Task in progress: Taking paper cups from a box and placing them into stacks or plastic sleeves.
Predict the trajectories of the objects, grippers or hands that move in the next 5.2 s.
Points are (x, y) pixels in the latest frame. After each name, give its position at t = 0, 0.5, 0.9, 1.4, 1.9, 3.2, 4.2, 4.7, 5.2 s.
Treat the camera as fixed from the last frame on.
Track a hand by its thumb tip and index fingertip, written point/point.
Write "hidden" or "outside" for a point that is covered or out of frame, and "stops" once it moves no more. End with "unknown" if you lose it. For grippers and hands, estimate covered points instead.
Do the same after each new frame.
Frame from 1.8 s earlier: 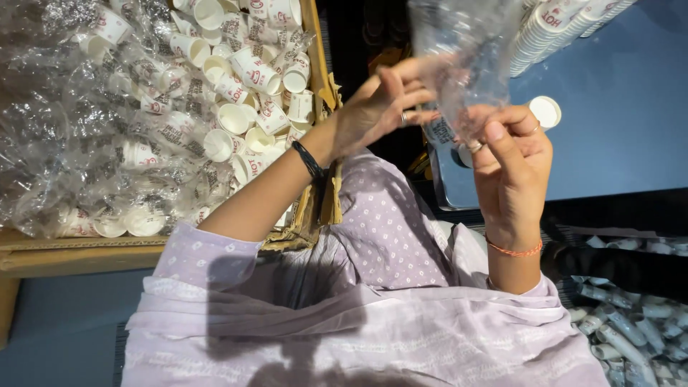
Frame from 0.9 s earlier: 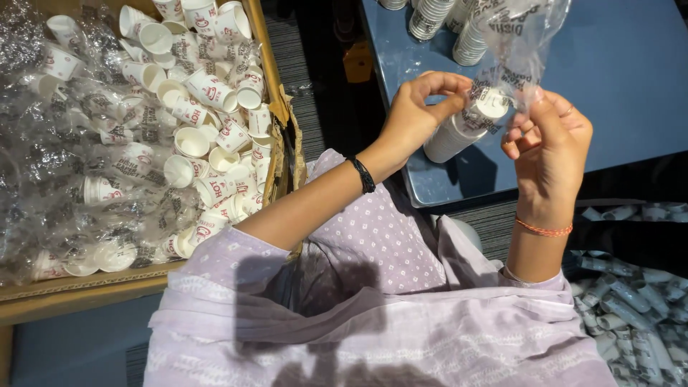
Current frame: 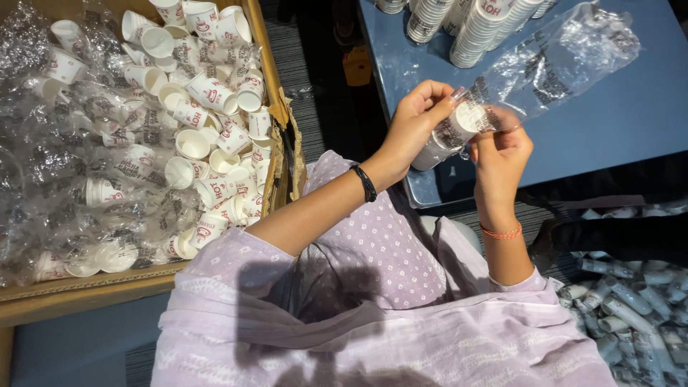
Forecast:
clear printed plastic sleeve: (548, 70) (557, 51) (536, 43) (504, 81) (486, 99) (427, 107) (440, 115) (439, 102) (441, 106)
tall stack of paper cups: (447, 135) (467, 117) (466, 113) (467, 116) (464, 121) (428, 113) (440, 120) (439, 106) (442, 111)
left hand: (454, 99)/(459, 100) (447, 112)/(435, 82) (457, 138)/(445, 91) (473, 155)/(437, 77) (460, 165)/(436, 99) (435, 113)/(428, 102) (469, 198)/(482, 170) (433, 139)/(424, 114) (433, 150)/(423, 128)
right hand: (481, 120)/(480, 112) (474, 130)/(476, 127) (451, 147)/(467, 122) (438, 162)/(447, 135) (448, 163)/(482, 106) (455, 159)/(452, 126) (473, 147)/(484, 138) (452, 151)/(460, 144) (440, 157)/(454, 131)

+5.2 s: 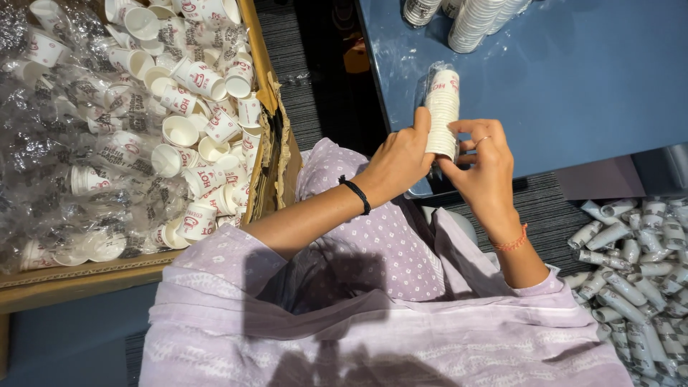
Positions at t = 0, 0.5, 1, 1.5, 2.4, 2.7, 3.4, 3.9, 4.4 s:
clear printed plastic sleeve: (441, 108) (444, 96) (530, 82) (563, 21) (487, 26) stops
tall stack of paper cups: (442, 112) (444, 98) (530, 82) (563, 21) (487, 26) stops
left hand: (432, 147)/(422, 124) (426, 138)/(433, 87) (440, 162)/(467, 110) (427, 163)/(458, 122) (419, 195)/(420, 169) (340, 146)/(340, 132) (205, 102)/(205, 93) (208, 120)/(198, 92) (206, 117)/(178, 59)
right hand: (439, 155)/(453, 128) (440, 152)/(461, 121) (469, 131)/(546, 86) (518, 60)/(565, 28) (483, 108)/(489, 96) (483, 109)/(488, 95) (521, 104)/(524, 93) (512, 104)/(514, 93) (507, 111)/(510, 99)

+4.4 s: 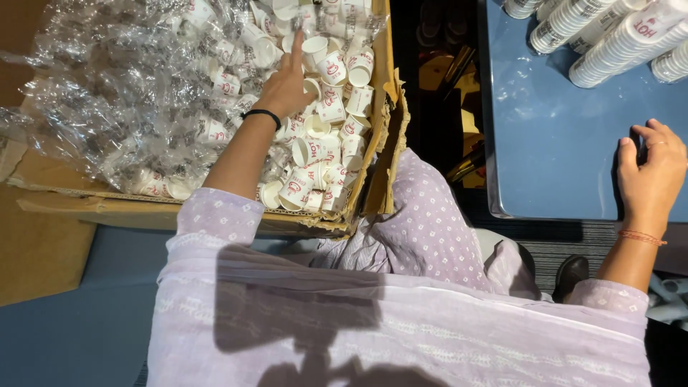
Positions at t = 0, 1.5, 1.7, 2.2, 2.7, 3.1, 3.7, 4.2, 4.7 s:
bunch of paper cups: hidden (342, 9) (441, 51) (475, 113) (476, 112) (486, 126) (475, 128) (478, 149) (467, 148)
white paper cup: hidden (364, 43) (467, 90) (497, 145) (556, 154) (577, 154) hidden hidden hidden
white paper cup: hidden hidden (432, 13) (476, 80) (495, 86) (506, 103) (582, 153) stops
white paper cup: hidden hidden hidden hidden hidden hidden (503, 129) (505, 146) (619, 147)
left hand: (308, 96)/(299, 38) (334, 19)/(339, 2) (423, 68)/(432, 45) (457, 120)/(470, 101) (466, 123)/(482, 108) (476, 133)/(488, 125) (468, 133)/(482, 133) (471, 146)/(483, 149) (458, 149)/(467, 146)
right hand: (629, 151)/(636, 139) (634, 154)/(643, 142) (536, 168)/(576, 138) (479, 154)/(523, 139) (539, 169)/(559, 128) (480, 161)/(513, 129) (555, 159)/(607, 155) (474, 179)/(528, 147) (605, 161)/(637, 138)

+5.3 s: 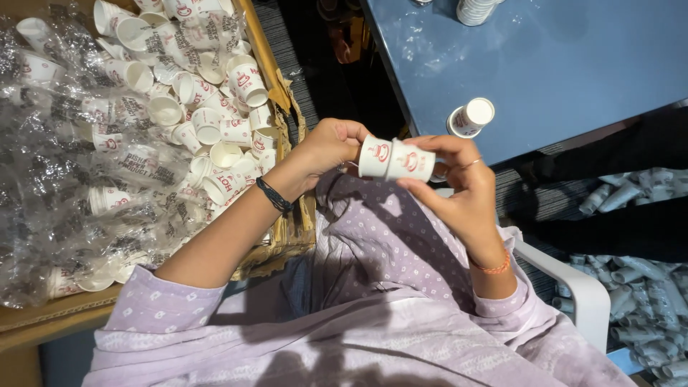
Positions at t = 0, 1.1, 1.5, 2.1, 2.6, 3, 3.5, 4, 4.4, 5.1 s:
white paper cup: (411, 161) (473, 110) hidden hidden hidden hidden hidden hidden hidden hidden
white paper cup: (374, 157) (405, 157) (478, 106) (474, 116) (474, 116) (474, 116) (474, 116) (474, 116) hidden hidden
bunch of paper cups: hidden hidden hidden hidden (206, 117) (211, 124) (231, 71) (389, 145) (379, 149) (395, 181)
white paper cup: hidden hidden hidden hidden hidden hidden hidden (408, 148) (492, 112) (475, 109)
white paper cup: hidden hidden hidden hidden hidden hidden hidden (379, 132) (382, 134) (437, 135)
left hand: (373, 151)/(376, 151) (377, 167)/(386, 151) (379, 161)/(387, 149) (242, 60)/(235, 50) (191, 126)/(187, 102) (197, 153)/(195, 122) (214, 81)/(219, 72) (367, 153)/(379, 146) (365, 154)/(372, 151) (381, 181)/(403, 150)
right hand: (406, 182)/(426, 142) (408, 171)/(422, 138) (469, 121)/(482, 81) (483, 119)/(507, 91) (479, 122)/(502, 95) (477, 123)/(501, 96) (482, 123)/(509, 95) (394, 170)/(438, 141) (485, 126)/(500, 89) (442, 158)/(462, 123)

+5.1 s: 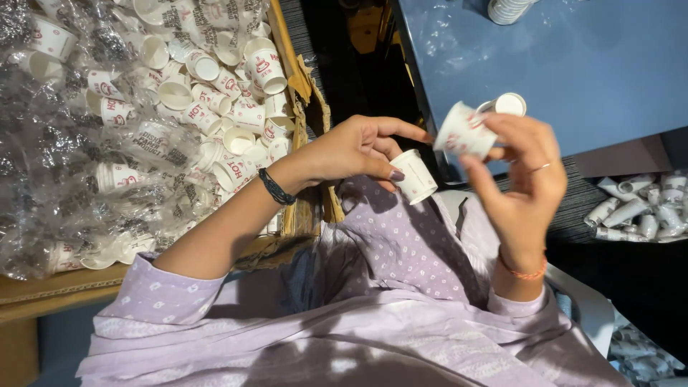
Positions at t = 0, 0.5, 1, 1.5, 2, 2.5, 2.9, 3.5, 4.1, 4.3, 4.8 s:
bunch of paper cups: (413, 176) (408, 174) (405, 152) hidden hidden hidden hidden hidden hidden hidden hidden
white paper cup: (464, 131) (508, 109) (500, 108) hidden hidden hidden hidden hidden hidden hidden hidden
white paper cup: hidden hidden (424, 153) (505, 106) hidden hidden hidden hidden hidden hidden hidden
white paper cup: hidden hidden hidden (408, 159) (505, 110) (508, 101) (495, 113) (466, 114) stops
bunch of paper cups: hidden hidden hidden hidden hidden hidden hidden hidden hidden (248, 155) (226, 145)
left hand: (398, 174)/(423, 144) (392, 169)/(411, 143) (389, 140)/(398, 133) (385, 146)/(399, 138) (386, 134)/(403, 109) (388, 115)/(405, 113) (322, 52)/(328, 53) (248, 180)/(237, 156) (231, 179)/(246, 150) (235, 179)/(251, 148) (217, 161)/(241, 116)
right hand: (465, 156)/(491, 120) (511, 124)/(518, 78) (431, 172)/(449, 148) (493, 126)/(511, 110) (490, 128)/(517, 105) (498, 118)/(516, 78) (465, 139)/(518, 98) (464, 142)/(518, 102) (469, 140)/(512, 104) stops

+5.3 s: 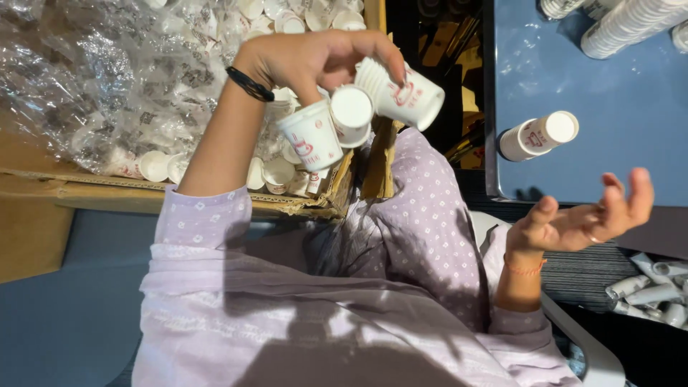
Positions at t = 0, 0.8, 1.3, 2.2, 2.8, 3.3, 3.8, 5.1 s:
bunch of paper cups: (360, 108) (466, 166) (467, 173) (465, 159) (470, 149) (480, 145) (486, 144) (484, 139)
white paper cup: (414, 100) (499, 158) (522, 185) (563, 143) hidden hidden hidden hidden
white paper cup: (350, 114) (464, 205) (466, 200) (470, 191) (604, 136) (585, 135) (585, 135) hidden
white paper cup: (312, 137) (444, 180) (449, 195) (442, 177) (457, 169) (472, 169) (573, 173) (595, 135)
white paper cup: hidden hidden hidden hidden hidden hidden (484, 169) (463, 175)
left hand: (329, 133)/(392, 85) (448, 169)/(495, 126) (455, 176)/(497, 138) (451, 166)/(488, 125) (455, 156)/(487, 117) (461, 152)/(489, 109) (462, 152)/(490, 111) (460, 158)/(488, 119)
right hand: (539, 196)/(601, 184) (479, 180)/(530, 158) (502, 202)/(565, 189) (453, 214)/(498, 194) (588, 152)/(613, 143) (463, 202)/(508, 162) (559, 197)/(610, 170) (458, 200)/(495, 171)

